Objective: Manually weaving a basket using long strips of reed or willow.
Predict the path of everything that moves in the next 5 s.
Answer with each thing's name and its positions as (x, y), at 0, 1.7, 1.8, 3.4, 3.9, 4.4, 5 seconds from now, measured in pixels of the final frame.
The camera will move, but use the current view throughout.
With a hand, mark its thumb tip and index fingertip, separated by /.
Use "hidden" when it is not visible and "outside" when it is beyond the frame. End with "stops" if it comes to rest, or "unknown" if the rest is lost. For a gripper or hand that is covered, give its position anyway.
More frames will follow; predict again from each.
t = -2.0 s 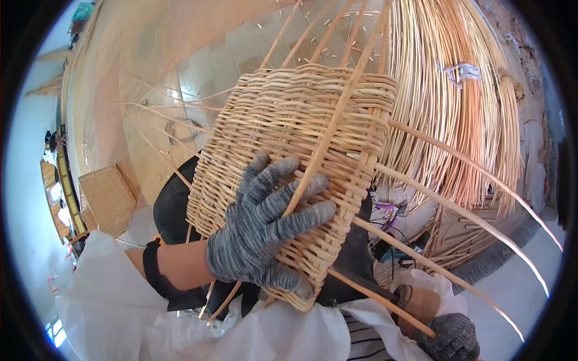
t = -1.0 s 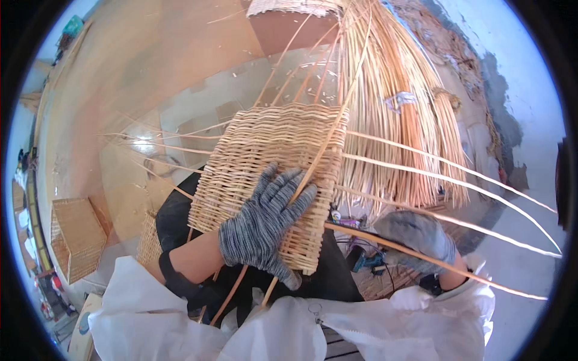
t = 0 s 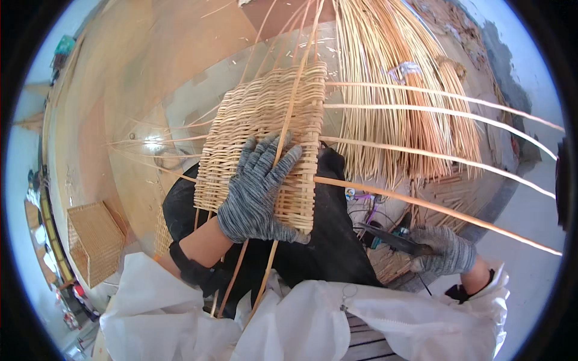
woven wicker basket base: (262, 144) (264, 141) (264, 141) (254, 157) (249, 153) (251, 146) (251, 147)
wooden-handled metal awl: (406, 244) (388, 242) (388, 237) (373, 221) (377, 212) stops
long willow strip: (438, 208) (438, 208) (438, 208) (438, 208) (468, 191) (418, 163) (348, 170)
long willow strip: (295, 90) (308, 90) (308, 90) (317, 86) (307, 60) (313, 70) (311, 73)
left hand: (304, 241)/(302, 149) (311, 236)/(308, 151) (311, 235)/(307, 150) (309, 233)/(307, 155) (314, 231)/(304, 151) stops
right hand: (408, 268)/(400, 247) (384, 264)/(371, 230) (386, 259)/(372, 226) (381, 238)/(377, 228) (365, 182)/(354, 165) (344, 178)/(344, 169) (340, 173)/(333, 161)

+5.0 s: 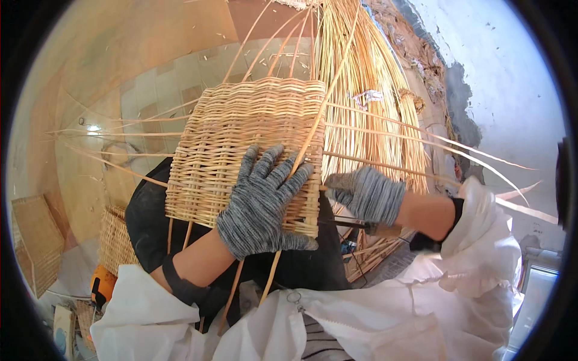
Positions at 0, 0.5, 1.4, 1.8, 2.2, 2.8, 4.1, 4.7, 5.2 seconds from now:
woven wicker basket base: (247, 155) (248, 152) (245, 154) (251, 161) (269, 170) (271, 160) (274, 156) (271, 152) (260, 156)
long willow strip: (339, 189) (329, 182) (448, 176) (331, 56) (424, 208) stops
long willow strip: (329, 95) (327, 93) (333, 84) (303, 148) (436, 182) (416, 259) (401, 266) stops
left hand: (310, 244)/(306, 167) (308, 239)/(304, 162) (310, 240)/(304, 164) (299, 232)/(298, 160) (293, 225)/(334, 213) (296, 249)/(309, 180) (313, 260)/(329, 198) (309, 260)/(331, 209) (315, 249)/(328, 200)
right hand: (332, 190)/(322, 179) (326, 192)/(325, 182) (359, 187)/(358, 182) (342, 158)/(350, 149) (409, 221)/(395, 189) (419, 260)/(418, 253) (466, 261)/(451, 274) (462, 248)/(446, 262) (492, 259)/(457, 273)

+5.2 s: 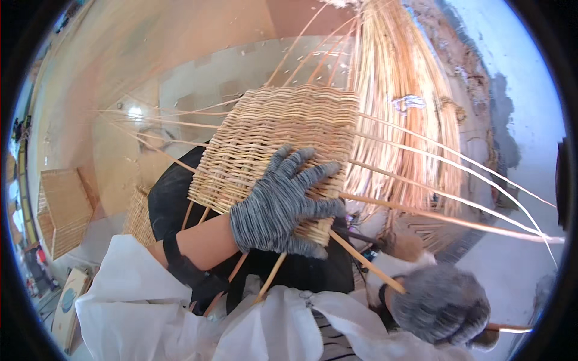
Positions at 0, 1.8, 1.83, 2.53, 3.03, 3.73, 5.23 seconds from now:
woven wicker basket base: (278, 158) (283, 154) (282, 152) (276, 155) (268, 205) (263, 220) (250, 239)
long willow strip: (447, 218) (343, 199) (342, 200) (498, 133) (375, 283) hidden hidden
long willow strip: (397, 287) (379, 248) (379, 248) (379, 248) hidden hidden hidden
left hand: (320, 255)/(341, 209) (315, 249)/(326, 168) (315, 249)/(325, 168) (316, 244)/(325, 165) (284, 282)/(302, 262) (267, 168)/(264, 117) (221, 137)/(221, 116)
right hand: (491, 308)/(452, 314) (345, 198)/(341, 196) (343, 195)/(340, 195) (358, 199)/(358, 194) (312, 282)/(312, 268) (310, 283)/(314, 273) (295, 147)/(317, 119)

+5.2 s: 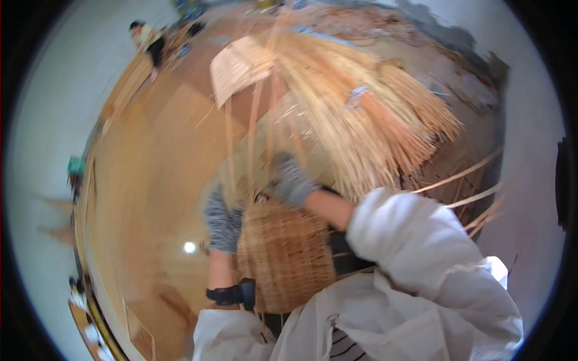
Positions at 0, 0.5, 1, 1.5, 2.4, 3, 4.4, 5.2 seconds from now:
woven wicker basket base: (282, 253) (257, 237) (165, 101) (181, 180) (139, 166) (112, 186) (249, 249) (292, 210)
left hand: (230, 202)/(225, 193) (220, 288)/(221, 276) (130, 160)/(119, 151) (157, 227)/(147, 218) (124, 231)/(112, 219) (118, 249)/(111, 238) (229, 287)/(203, 269) (228, 226)/(185, 205)
right hand: (273, 186)/(277, 164) (288, 154)/(291, 141) (240, 65)/(235, 39) (238, 145)/(226, 135) (188, 96)/(196, 83) (125, 144)/(136, 108) (237, 234)/(223, 192) (418, 151)/(406, 154)

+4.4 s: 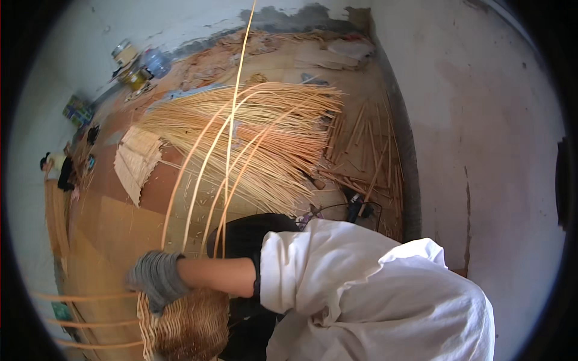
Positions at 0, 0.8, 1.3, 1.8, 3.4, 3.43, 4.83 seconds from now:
woven wicker basket base: (185, 320) (209, 278) (220, 290) (219, 273) hidden hidden (170, 287)
bunch of short wooden sticks: (348, 134) (348, 134) (348, 134) (348, 134) (355, 129) (358, 131) (311, 165)
left hand: (192, 355)/(165, 349) (159, 310)/(126, 308) (165, 333)/(137, 331) (162, 303)/(129, 300) (176, 219)/(143, 218) (176, 220)/(143, 219) (324, 173)/(319, 167)
right hand: (165, 314)/(141, 287) (301, 148)/(295, 157) outside (312, 187)/(315, 186) (344, 143)/(346, 145) (344, 142)/(346, 144) (349, 188)/(337, 188)

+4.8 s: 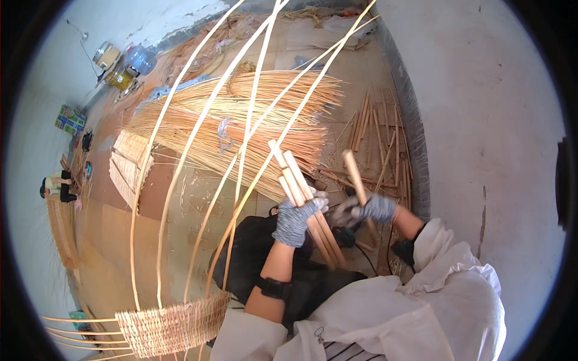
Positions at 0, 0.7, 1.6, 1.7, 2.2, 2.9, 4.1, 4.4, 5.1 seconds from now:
bunch of short wooden sticks: (305, 204) (353, 162) (376, 163) (371, 162) (343, 185) (347, 188) (313, 178) (321, 185) (328, 152)
single short wooden stick: (359, 190) hidden hidden hidden hidden hidden hidden (312, 164) (359, 156)
left hand: (322, 200)/(316, 190) (300, 230)/(282, 211) (302, 248)/(296, 240) (302, 249)/(296, 241) (302, 250)/(296, 242) (303, 252)/(296, 244) (318, 203)/(324, 197) (324, 219)/(320, 216) (303, 196)/(301, 203)
right hand: (351, 212)/(339, 208) (340, 154)/(349, 151) (379, 141)/(385, 139) (366, 148)/(375, 144) (340, 185)/(346, 182) (341, 191)/(346, 188) (302, 149)/(305, 156) (304, 189)/(305, 193) (361, 200)/(359, 201)

